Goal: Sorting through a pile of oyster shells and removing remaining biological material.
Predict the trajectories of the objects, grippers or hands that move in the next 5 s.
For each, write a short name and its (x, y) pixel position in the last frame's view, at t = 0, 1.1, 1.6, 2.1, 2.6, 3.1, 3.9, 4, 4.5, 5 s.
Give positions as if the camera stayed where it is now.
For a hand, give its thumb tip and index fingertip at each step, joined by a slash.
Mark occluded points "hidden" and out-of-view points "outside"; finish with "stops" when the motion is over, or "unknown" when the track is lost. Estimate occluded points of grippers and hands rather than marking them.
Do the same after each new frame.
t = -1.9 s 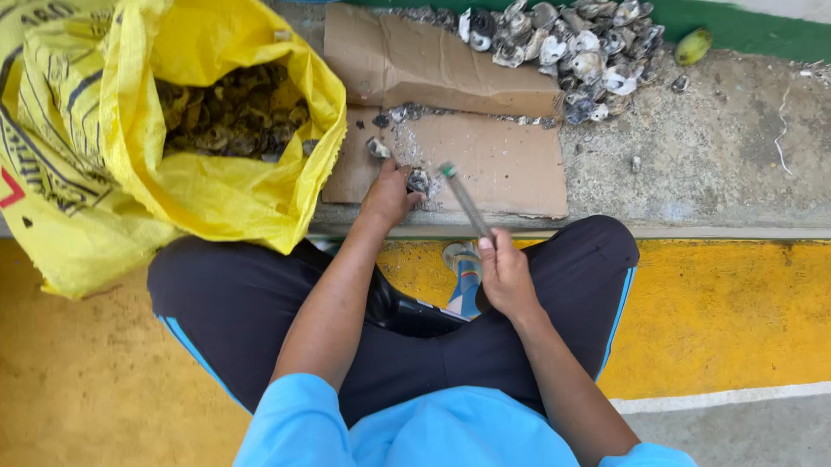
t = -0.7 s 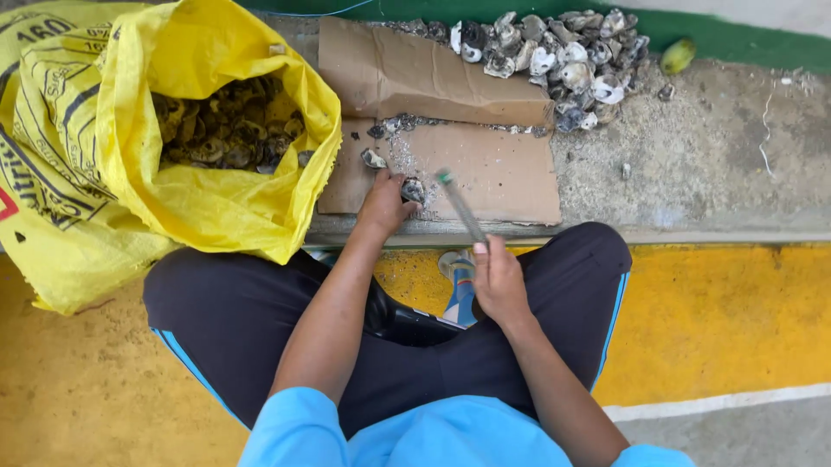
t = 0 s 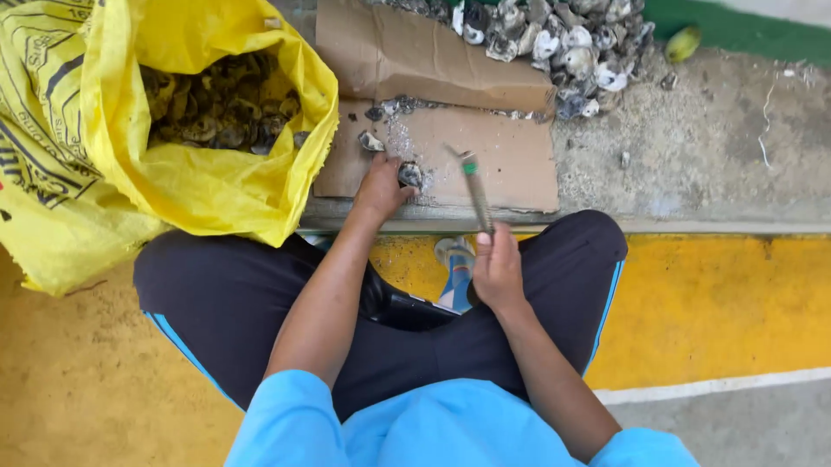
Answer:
metal rod pick hammer with green band: (478, 198) (476, 200) (450, 211) (452, 213) (479, 194) (453, 210) (447, 219) (461, 204) (443, 218) (475, 209)

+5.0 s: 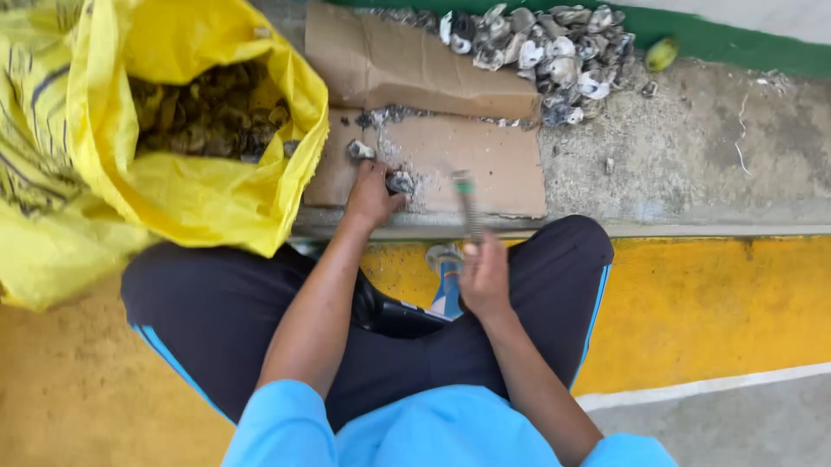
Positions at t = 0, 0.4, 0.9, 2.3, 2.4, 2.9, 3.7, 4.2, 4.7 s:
metal rod pick hammer with green band: (469, 211) (442, 214) (443, 218) (439, 217) (437, 219) (433, 220) (461, 219) (465, 203) (448, 213)
right hand: (464, 249)/(468, 246) (459, 245)/(464, 240) (456, 245)/(460, 240) (451, 246)/(453, 238) (452, 248)/(453, 241) (455, 249)/(458, 241) (463, 257)/(464, 247) (466, 244)/(469, 232) (460, 250)/(462, 244)

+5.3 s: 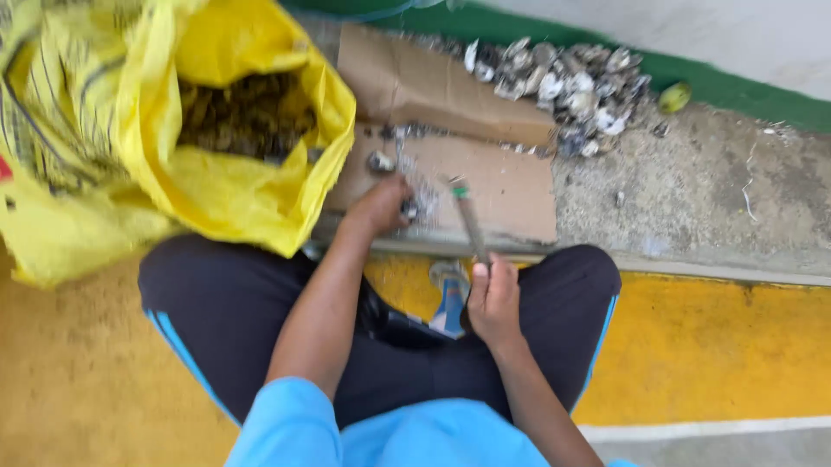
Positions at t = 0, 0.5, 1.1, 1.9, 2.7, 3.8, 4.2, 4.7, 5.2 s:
metal rod pick hammer with green band: (471, 224) (447, 240) (454, 238) (443, 243) (443, 247) (455, 226) (468, 218) (450, 234) (456, 245)
left hand: (403, 232)/(411, 201) (408, 228)/(410, 188) (404, 229)/(416, 195) (404, 228)/(411, 199) (407, 230)/(411, 211) (403, 216)/(404, 174) (412, 228)/(418, 185) stops
right hand: (472, 263)/(476, 254) (462, 273)/(466, 265) (464, 272)/(466, 266) (457, 277)/(461, 269) (459, 275)/(462, 270) (469, 255)/(470, 257) (476, 257)/(479, 246) (469, 268)/(472, 265) (469, 276)/(472, 274)

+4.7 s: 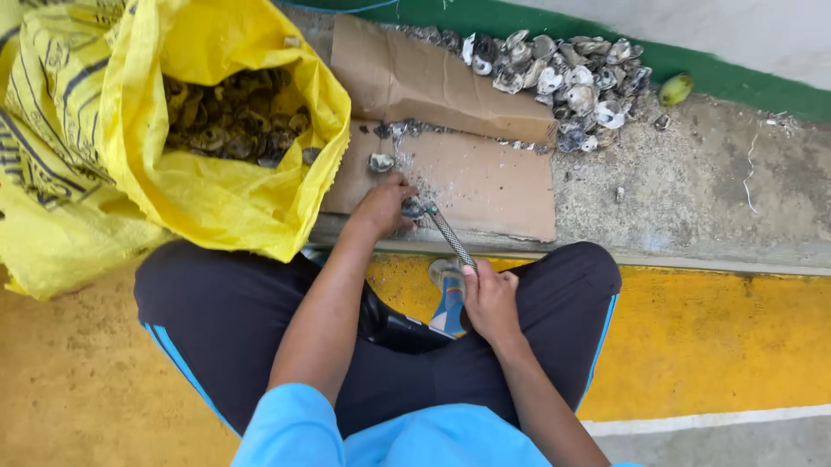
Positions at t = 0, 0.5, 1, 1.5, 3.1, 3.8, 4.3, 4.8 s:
metal rod pick hammer with green band: (451, 236) (456, 247) (494, 210) (484, 219) (480, 205) stops
left hand: (410, 230)/(418, 192) (412, 229)/(419, 192) (408, 234)/(414, 196) (499, 207)/(477, 126) (387, 206)/(380, 177) stops
right hand: (470, 270)/(472, 267) (470, 279)/(472, 277) (494, 255)/(495, 253) (494, 249)/(498, 248) outside outside outside outside

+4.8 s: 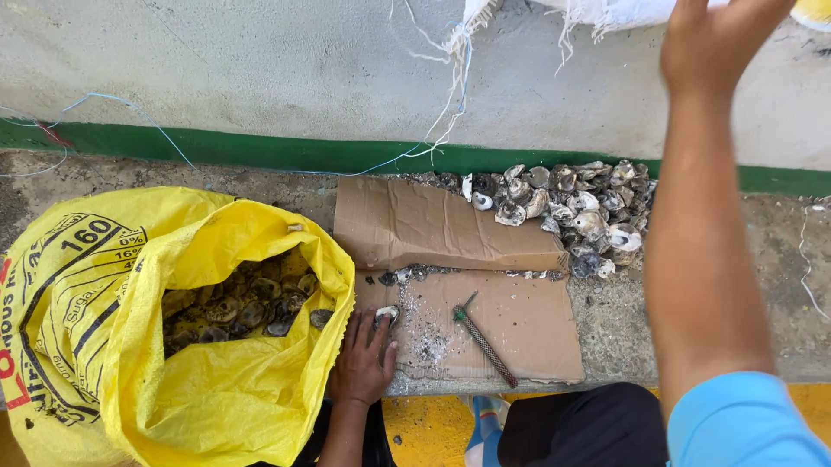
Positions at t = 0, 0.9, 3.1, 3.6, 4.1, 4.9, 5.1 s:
whitish oyster shell: (387, 314) (387, 314) (387, 314) (387, 314) (387, 314) (398, 323) (402, 325)
left hand: (392, 344)/(384, 314) (424, 367)/(418, 321) (410, 327)/(389, 293) (410, 324)/(389, 290) (407, 321)/(389, 289) (402, 338)/(393, 305) (406, 339)/(394, 302)
right hand: outside (628, 389)/(641, 374) unknown

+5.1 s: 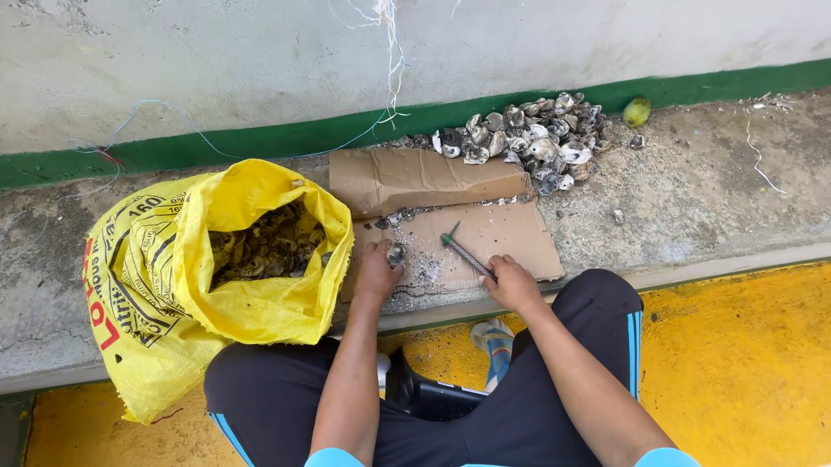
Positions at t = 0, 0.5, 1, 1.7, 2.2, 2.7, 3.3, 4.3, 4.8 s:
metal rod pick hammer with green band: (470, 258) (461, 270) (448, 278) (453, 265) (452, 267) (451, 273) (451, 269) (456, 263) (446, 277)
whitish oyster shell: (395, 254) (410, 261) (414, 260) stops
left hand: (400, 264)/(386, 238) (414, 277)/(406, 243) (421, 274)/(413, 242) stops
right hand: (483, 278)/(490, 266) (483, 292)/(478, 301) (462, 300)/(467, 298) (468, 295)/(472, 294) stops

